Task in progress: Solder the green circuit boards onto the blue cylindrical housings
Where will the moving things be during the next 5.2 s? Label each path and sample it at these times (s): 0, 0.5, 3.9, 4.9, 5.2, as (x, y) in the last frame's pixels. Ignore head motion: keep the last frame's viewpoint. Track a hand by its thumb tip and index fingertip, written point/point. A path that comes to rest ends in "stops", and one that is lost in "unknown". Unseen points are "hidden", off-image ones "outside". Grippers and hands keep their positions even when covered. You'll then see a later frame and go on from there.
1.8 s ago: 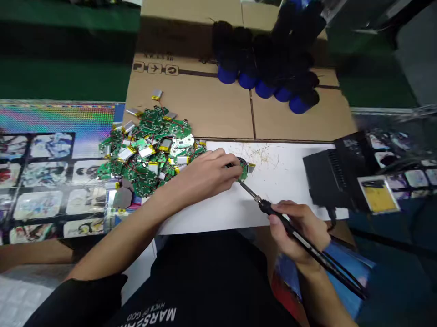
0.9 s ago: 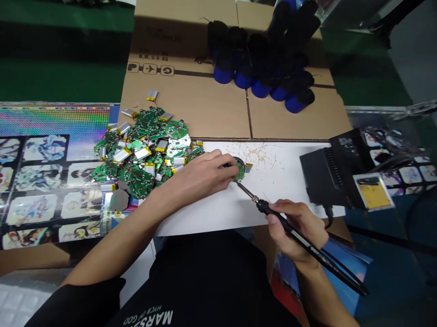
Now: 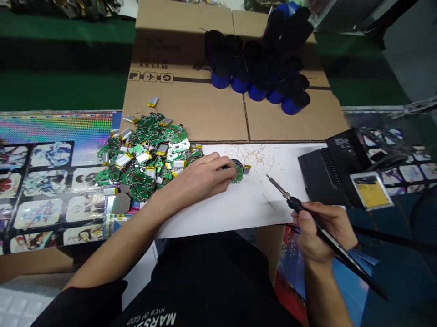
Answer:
black soldering iron: (305, 213) (298, 206) (291, 193) (292, 168) (298, 165)
blue cylindrical housing: (235, 167) (237, 167) outside stops
green circuit board with battery: hidden hidden (145, 79) (243, 146) (234, 152)
left hand: (231, 177)/(232, 180) (229, 178)/(230, 176) (145, 70)/(146, 73) (251, 146)/(246, 135) (235, 156)/(242, 145)
right hand: (297, 208)/(303, 204) (290, 200)/(294, 196) (273, 200)/(271, 193) (253, 169)/(272, 160) (258, 167)/(275, 157)

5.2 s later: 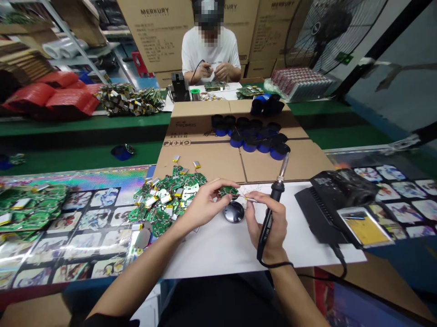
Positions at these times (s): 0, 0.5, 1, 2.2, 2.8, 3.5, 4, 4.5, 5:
black soldering iron: (274, 202) (269, 203) (263, 207) (253, 222) (258, 221) (261, 212) stops
green circuit board with battery: (229, 193) (234, 197) (240, 207) (234, 223) (234, 219) stops
left hand: (232, 195)/(237, 187) (235, 203)/(234, 188) (242, 211)/(239, 193) (231, 203)/(227, 198) (233, 211)/(228, 212) (234, 216)/(231, 216) stops
right hand: (248, 204)/(255, 196) (244, 210)/(253, 194) (237, 219)/(244, 202) (234, 233)/(238, 220) (239, 232)/(239, 225) (240, 218)/(246, 211) (237, 216)/(246, 209) (235, 216)/(246, 212) (240, 219)/(240, 213)

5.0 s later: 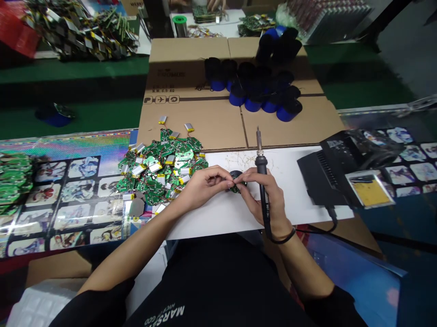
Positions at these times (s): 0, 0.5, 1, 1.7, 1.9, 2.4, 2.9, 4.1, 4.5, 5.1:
black soldering iron: (262, 178) (265, 177) (261, 179) (271, 177) (279, 181) (298, 196) (282, 204) (276, 203) (276, 201) (296, 184)
right hand: (240, 186)/(242, 180) (239, 185)/(245, 178) (239, 186)/(244, 179) (255, 183)/(254, 175) (259, 186)/(260, 181) (289, 189)/(295, 190) (274, 201)/(276, 200) (269, 203)/(270, 200) (268, 200)/(270, 198) (311, 190)/(288, 169)

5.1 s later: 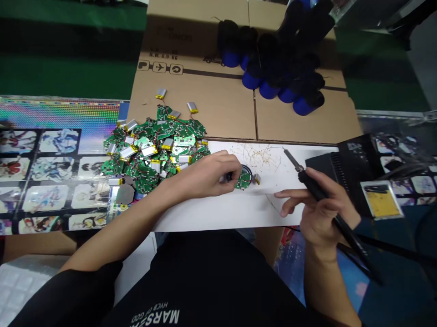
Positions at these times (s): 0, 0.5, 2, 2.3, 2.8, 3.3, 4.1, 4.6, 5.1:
black soldering iron: (315, 189) (275, 185) (278, 184) (278, 185) (277, 183) (278, 183) (314, 204) (292, 225) (289, 223)
left hand: (232, 180)/(234, 185) (235, 181)/(235, 185) (241, 181)/(243, 184) (245, 180)/(244, 183) stops
right hand: (336, 200)/(306, 170) (245, 192)/(254, 178) (251, 186)/(258, 176) (251, 186)/(257, 177) (251, 183)/(261, 174) (251, 184)/(258, 175) (313, 210)/(322, 192) (281, 219)/(285, 214) (281, 218)/(284, 216)

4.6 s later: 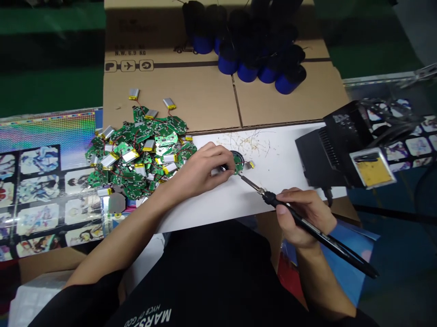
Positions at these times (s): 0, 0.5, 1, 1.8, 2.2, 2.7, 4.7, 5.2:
black soldering iron: (283, 208) (280, 206) (276, 205) (294, 207) (306, 188) (293, 192) hidden (292, 173)
blue cylindrical housing: (235, 161) (235, 161) (235, 161) (235, 161) (235, 161) (234, 161) outside outside
blue cylindrical housing: (203, 42) (203, 42) (203, 42) (203, 42) (203, 42) (203, 42) (199, 40) (222, 129)
left hand: (233, 169)/(233, 174) (232, 169)/(234, 173) (233, 169)/(234, 174) (232, 169)/(233, 174) (232, 169)/(233, 174) (233, 171)/(234, 174) (205, 50)/(198, 33) (224, 145)/(213, 130)
right hand: (273, 203)/(276, 198) (272, 202)/(274, 200) (268, 205)/(269, 199) (287, 201)/(288, 198) (292, 183)/(303, 177) (286, 187)/(290, 182) unknown

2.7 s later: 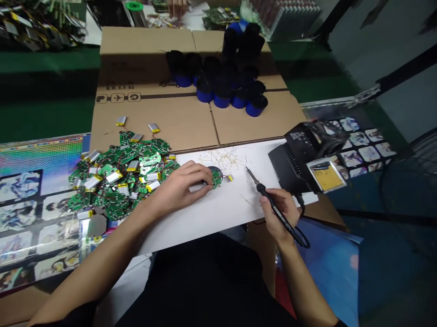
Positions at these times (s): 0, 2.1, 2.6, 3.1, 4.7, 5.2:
black soldering iron: (269, 201) hidden (264, 184) (264, 185) hidden (245, 172)
blue cylindrical housing: (213, 175) outside stops
blue cylindrical housing: (184, 76) (182, 77) (202, 148) (211, 182) stops
green circuit board with battery: hidden hidden hidden (157, 155) (220, 191) (211, 172)
left hand: (212, 185)/(213, 188) (186, 85)/(179, 73) (201, 162)/(191, 150) (166, 143)/(168, 148) (240, 209)/(227, 156) (222, 170)/(204, 156)

